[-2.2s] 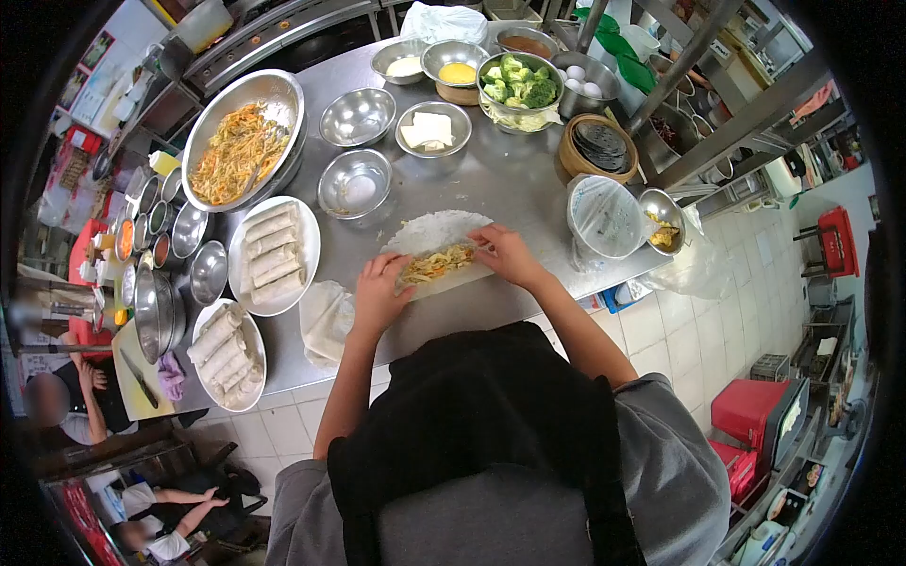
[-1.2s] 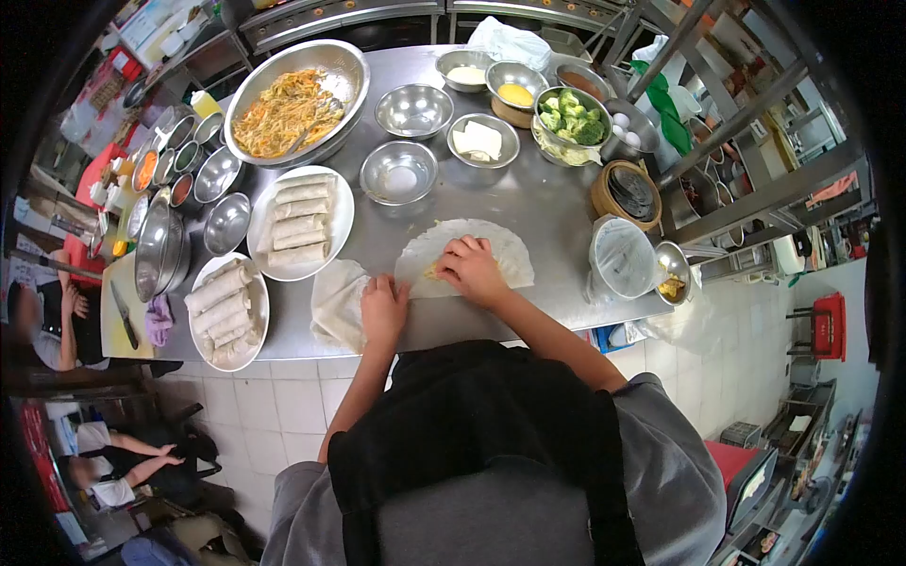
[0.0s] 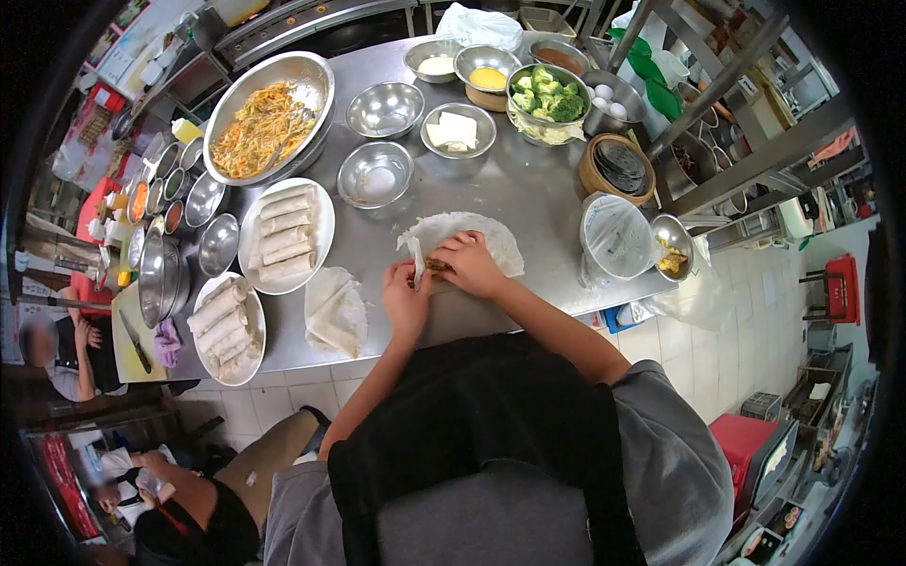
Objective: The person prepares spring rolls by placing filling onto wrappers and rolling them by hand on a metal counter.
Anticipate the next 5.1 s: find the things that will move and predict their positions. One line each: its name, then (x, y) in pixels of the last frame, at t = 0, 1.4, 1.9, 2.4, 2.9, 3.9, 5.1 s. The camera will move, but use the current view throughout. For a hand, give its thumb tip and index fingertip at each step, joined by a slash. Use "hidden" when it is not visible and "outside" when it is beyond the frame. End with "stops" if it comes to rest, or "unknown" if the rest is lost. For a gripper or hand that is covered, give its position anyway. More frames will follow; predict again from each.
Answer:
left hand: (428, 273)/(418, 269) (446, 282)/(447, 254) (449, 283)/(463, 250) (446, 281)/(452, 234) (446, 281)/(443, 254) (448, 275)/(448, 262) (452, 284)/(450, 275)
right hand: (441, 278)/(431, 259) (505, 264)/(522, 249) (503, 258)/(512, 252) (456, 272)/(460, 263) (460, 270)/(462, 261) (462, 277)/(455, 251) (469, 288)/(467, 273)

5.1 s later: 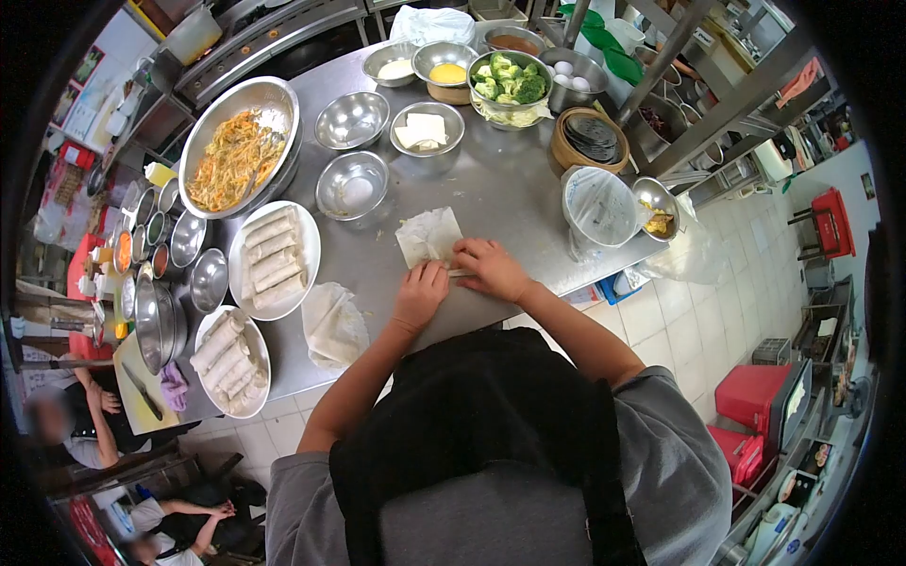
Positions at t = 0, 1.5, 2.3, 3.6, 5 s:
left hand: (445, 280)/(441, 271) (430, 263)/(430, 257) (426, 250)/(435, 243) (413, 243)/(414, 230) (445, 261)/(440, 239)
right hand: (463, 281)/(458, 266) (457, 255)/(456, 251) (451, 247)/(453, 240) (452, 268)/(439, 244) (452, 257)/(446, 240)

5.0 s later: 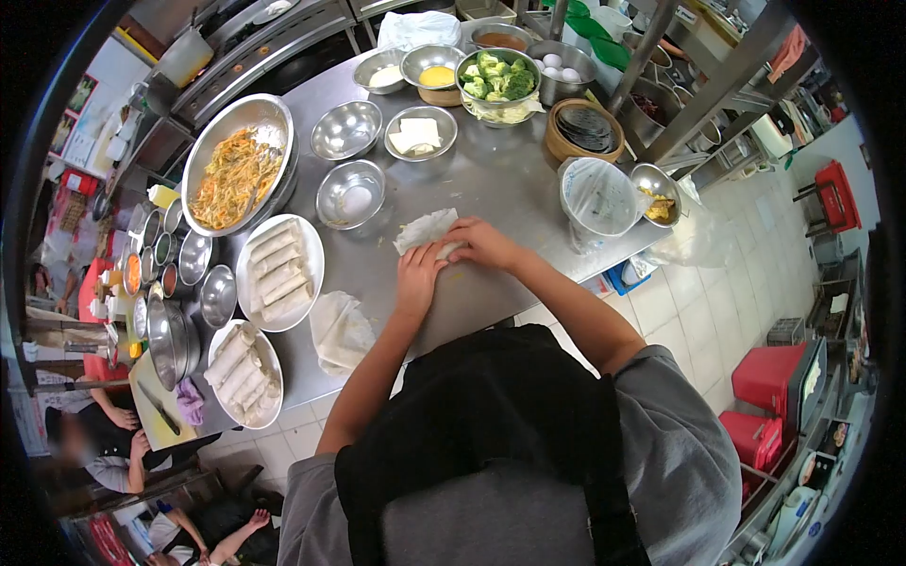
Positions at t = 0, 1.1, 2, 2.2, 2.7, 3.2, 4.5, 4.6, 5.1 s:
left hand: (446, 263)/(440, 241) (413, 249)/(412, 242) (427, 252)/(425, 248) (422, 248)/(422, 247) (439, 266)/(431, 244) (433, 261)/(425, 242) (440, 255)/(433, 232) (439, 256)/(433, 233) (436, 255)/(425, 226)

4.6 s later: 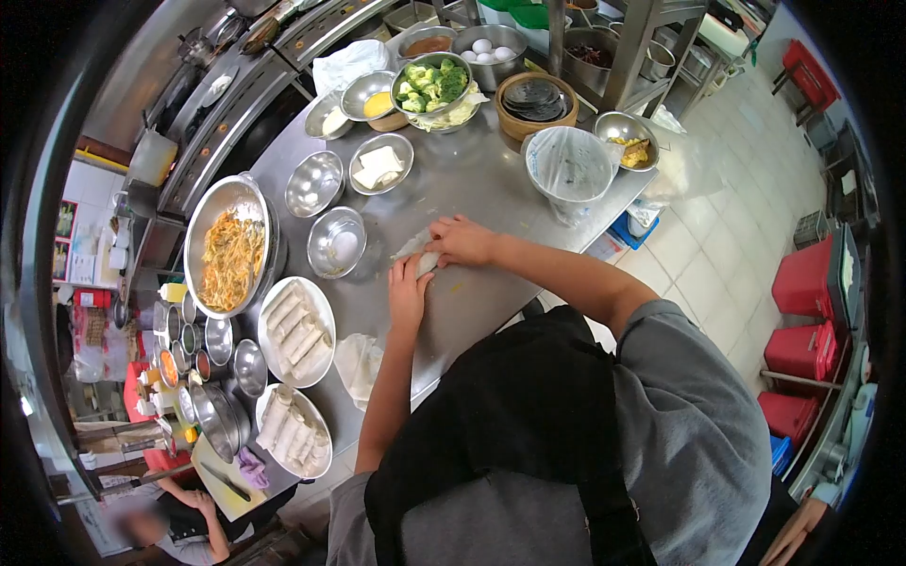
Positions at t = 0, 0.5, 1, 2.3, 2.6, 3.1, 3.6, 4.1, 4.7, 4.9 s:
right hand: (446, 267)/(429, 251) (441, 268)/(423, 254) (433, 274)/(419, 253) (436, 257)/(416, 257) (353, 241)/(344, 245) (344, 232)/(334, 246) (418, 239)/(405, 254) (351, 235)/(351, 239) (445, 223)/(429, 241) (439, 227)/(420, 245)

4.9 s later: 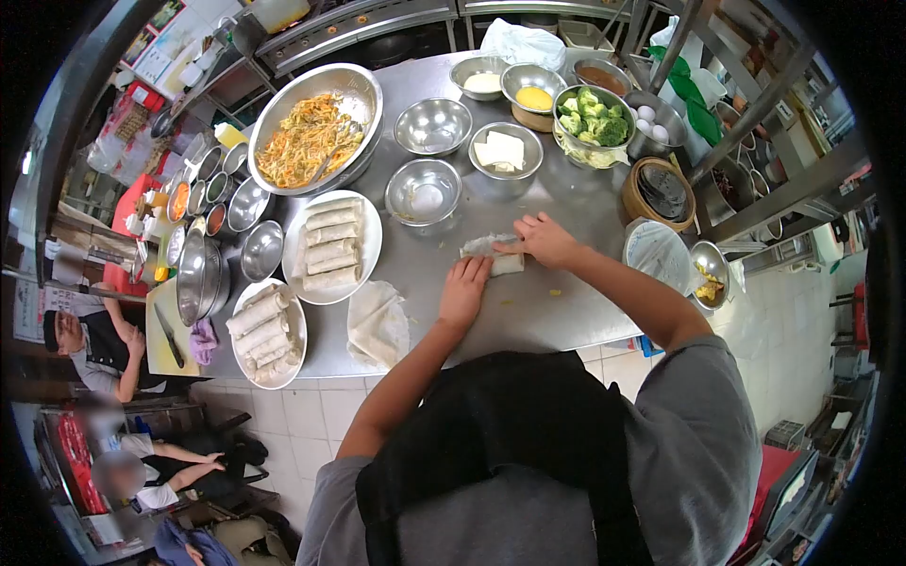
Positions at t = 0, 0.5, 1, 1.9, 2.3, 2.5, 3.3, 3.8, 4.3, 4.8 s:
right hand: (526, 242)/(500, 246) (439, 193)/(431, 197) (545, 250)/(516, 253) (429, 194)/(425, 196) (470, 234)/(451, 248) (481, 251)/(454, 260) (432, 187)/(418, 193) (483, 210)/(462, 221) (499, 224)/(477, 230) (444, 203)/(436, 213)

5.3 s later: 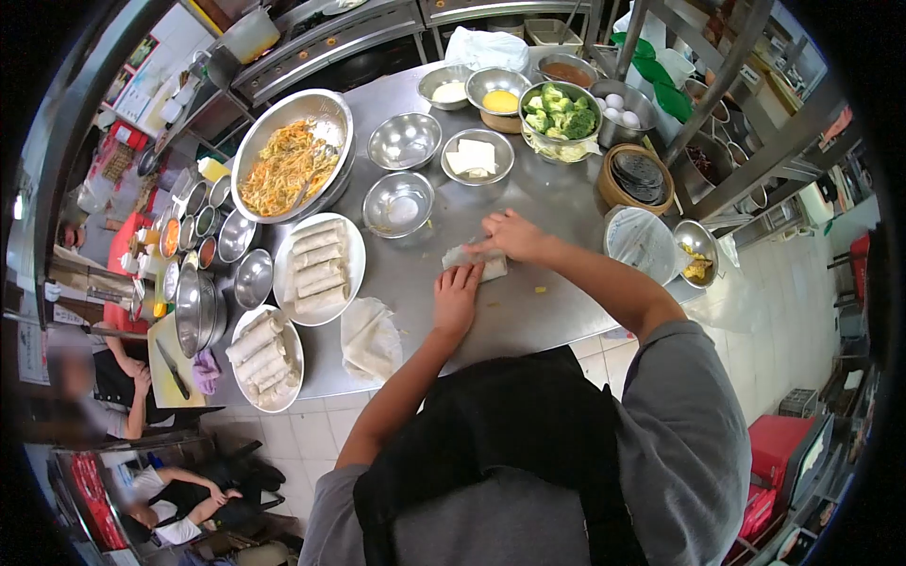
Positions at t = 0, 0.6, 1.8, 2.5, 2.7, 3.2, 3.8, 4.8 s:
spring roll wrapper with vegetable filling: (477, 265) (481, 263) (472, 268) (473, 264) (474, 261) (475, 254) (479, 251) (468, 245)
left hand: (472, 287)/(479, 262) (484, 287)/(482, 263) (468, 286)/(468, 259) (464, 275)/(463, 256) (463, 273)/(464, 255) (474, 265)/(473, 248) (471, 258)/(472, 247) (463, 254)/(460, 230)
right hand: (493, 246)/(467, 254) (509, 260)/(493, 243) (495, 279)/(486, 263) (495, 275)/(482, 253) (494, 274)/(481, 253) (485, 268)/(480, 244) (481, 264)/(479, 247) (487, 249)/(475, 232)

